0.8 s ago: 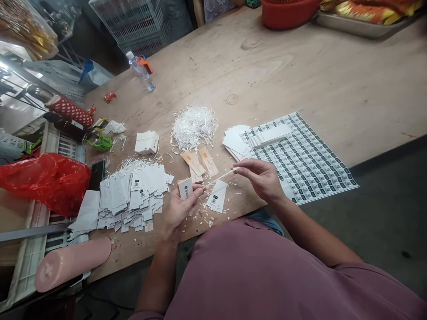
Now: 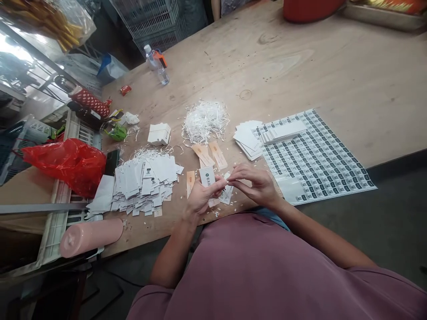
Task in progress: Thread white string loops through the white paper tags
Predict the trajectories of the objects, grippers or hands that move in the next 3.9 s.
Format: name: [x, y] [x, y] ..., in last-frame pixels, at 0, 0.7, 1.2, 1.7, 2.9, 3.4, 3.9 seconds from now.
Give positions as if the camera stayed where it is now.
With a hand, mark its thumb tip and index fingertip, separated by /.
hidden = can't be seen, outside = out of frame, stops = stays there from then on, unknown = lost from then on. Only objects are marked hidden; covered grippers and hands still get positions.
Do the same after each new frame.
white printed paper tag: [207, 177] [217, 187] [216, 188] [219, 190] [216, 186] [224, 192] [222, 188]
white string loop: [227, 179] [221, 168] [219, 170] [216, 171] stops
left hand: [230, 180]/[224, 183] [212, 171]/[224, 178] [211, 172]/[221, 178] [217, 174]/[219, 171] [218, 178]/[219, 178] [214, 177]/[217, 178] [216, 180]/[218, 183]
right hand: [229, 182]/[226, 183] [225, 168]/[223, 173] [223, 172]/[220, 177] [221, 174]/[223, 183] [221, 177]/[219, 181] [224, 177]/[219, 177] [219, 183]/[213, 174]

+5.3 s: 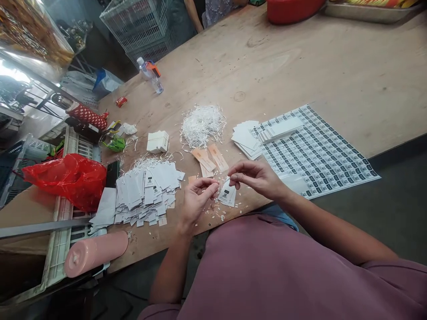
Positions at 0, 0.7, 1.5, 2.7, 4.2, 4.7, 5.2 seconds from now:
white string loop: [222, 181] [219, 185] [224, 188] [230, 189] stops
left hand: [220, 184]/[218, 185] [213, 191]/[207, 200] [228, 191]/[226, 191] [230, 191]/[227, 188] [234, 188]/[232, 189] [232, 190]/[230, 189] [226, 192]/[230, 190]
right hand: [231, 177]/[229, 177] [233, 177]/[229, 176] [234, 188]/[234, 182] [234, 184]/[236, 183] [238, 186]/[235, 182] [237, 190]/[236, 186] [237, 188]/[233, 182]

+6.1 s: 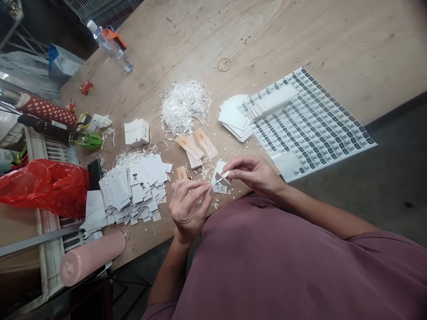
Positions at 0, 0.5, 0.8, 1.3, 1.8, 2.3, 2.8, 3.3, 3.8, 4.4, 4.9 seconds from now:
white string loop: [216, 182] [201, 191] [215, 181] [216, 180] hidden hidden hidden hidden hidden hidden hidden
left hand: [209, 189]/[213, 187] [193, 196]/[193, 198] [180, 190]/[184, 194] [202, 183]/[207, 183] [222, 181]/[226, 191] [225, 180]/[227, 192] [226, 177]/[229, 188] [226, 179]/[227, 184] [223, 182]/[228, 189] [221, 185]/[224, 194] [220, 188]/[224, 191]
right hand: [226, 176]/[225, 172] [226, 175]/[226, 171] [225, 178]/[224, 174] [225, 173]/[225, 169] [224, 176]/[223, 173] [225, 179]/[225, 175] [226, 176]/[225, 173] [227, 175]/[227, 173] [226, 180]/[226, 177] [222, 185]/[222, 182] [222, 183]/[220, 178]

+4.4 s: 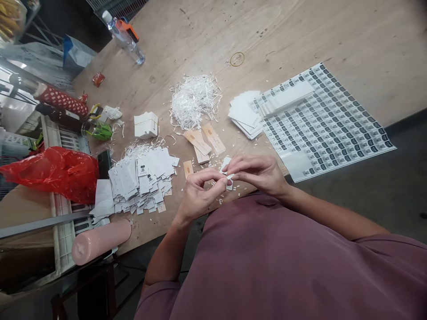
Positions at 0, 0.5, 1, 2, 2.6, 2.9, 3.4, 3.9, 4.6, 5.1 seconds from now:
white printed paper tag: [229, 179] [228, 176] [224, 172] [120, 179] hidden hidden hidden hidden hidden hidden
white printed paper tag: [228, 176] [228, 176] [228, 176] [228, 176] [222, 182] [224, 183] [225, 183] [225, 184] [223, 191] [228, 187]
orange paper tag: [188, 171] [188, 171] [188, 171] [188, 171] [188, 171] [195, 172] [196, 173] [208, 175] [213, 181] [211, 180]
left hand: [228, 178]/[231, 188] [228, 182]/[231, 185] [224, 192]/[227, 179] [127, 175]/[120, 166] [196, 174]/[188, 169] [198, 175]/[191, 174] [199, 174]/[193, 170] [222, 172]/[214, 170] [224, 169]/[222, 172] [197, 154]/[224, 161]
right hand: [230, 179]/[230, 175] [230, 176]/[229, 172] [230, 163]/[231, 160] [142, 143]/[134, 134] [224, 170]/[231, 159] [227, 166]/[223, 160] [224, 169]/[228, 160] [225, 160]/[224, 162] [228, 168]/[223, 163] [229, 160]/[233, 158]

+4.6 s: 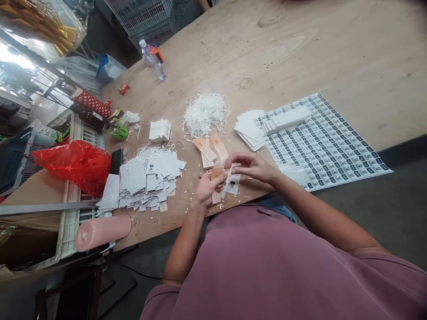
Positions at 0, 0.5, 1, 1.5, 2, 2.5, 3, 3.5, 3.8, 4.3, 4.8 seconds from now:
white printed paper tag: [227, 181] [232, 177] [199, 172] [166, 147] [170, 101] [174, 140] [196, 152] [198, 157] [200, 158] [194, 162] [203, 158]
orange paper tag: [217, 184] [214, 183] [208, 187] [179, 161] hidden hidden hidden [191, 152] [194, 152] hidden hidden
white string loop: hidden hidden hidden [200, 75] [182, 43] [206, 131] [220, 150] [224, 156] [226, 154] [223, 151] [228, 156]
left hand: [228, 173]/[226, 177] [205, 158]/[228, 167] [207, 164]/[206, 165] [178, 133]/[179, 132] [195, 80]/[203, 85] [206, 130]/[203, 138] [219, 147]/[221, 160] [225, 152]/[222, 164] [226, 154]/[222, 159] [215, 151]/[218, 149] [227, 156]/[227, 155]
right hand: [231, 172]/[228, 168] [233, 164]/[237, 164] [215, 130]/[217, 131] [195, 76]/[200, 72] [173, 17]/[186, 15] [209, 133]/[205, 133] [224, 153]/[219, 148] [227, 160]/[227, 154] [227, 155]/[226, 151] [226, 159]/[223, 154] [233, 162]/[229, 160]

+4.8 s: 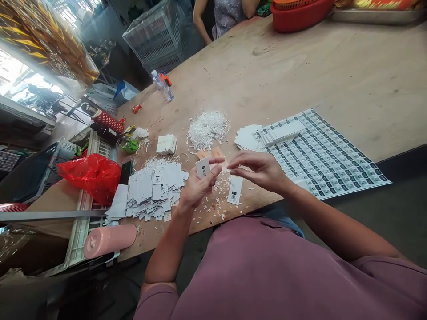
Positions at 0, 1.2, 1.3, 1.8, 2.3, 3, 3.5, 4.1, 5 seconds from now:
white printed paper tag: [204, 169] [216, 172] [213, 177] [217, 174] [217, 173] [194, 180] [198, 181] [212, 184] [221, 199]
orange paper tag: hidden hidden hidden hidden hidden hidden [207, 201] [219, 207] [223, 220]
white string loop: [225, 167] [235, 174] [235, 174] [236, 175] [238, 175] [244, 171] [249, 176] [231, 184] [223, 183]
left hand: [225, 167]/[225, 166] [237, 177]/[234, 180] [237, 180]/[234, 177] [240, 176]/[234, 183] [238, 175]/[233, 183] [212, 180]/[209, 184] [220, 183]/[213, 187] [234, 185]/[227, 189] [216, 184]/[228, 188]
right hand: [230, 172]/[227, 171] [238, 176]/[237, 176] [238, 175]/[238, 174] [238, 179]/[237, 175] [240, 176]/[240, 174] [250, 171]/[250, 169] [251, 176]/[249, 173] [236, 190]/[229, 188] [226, 184]/[225, 189]

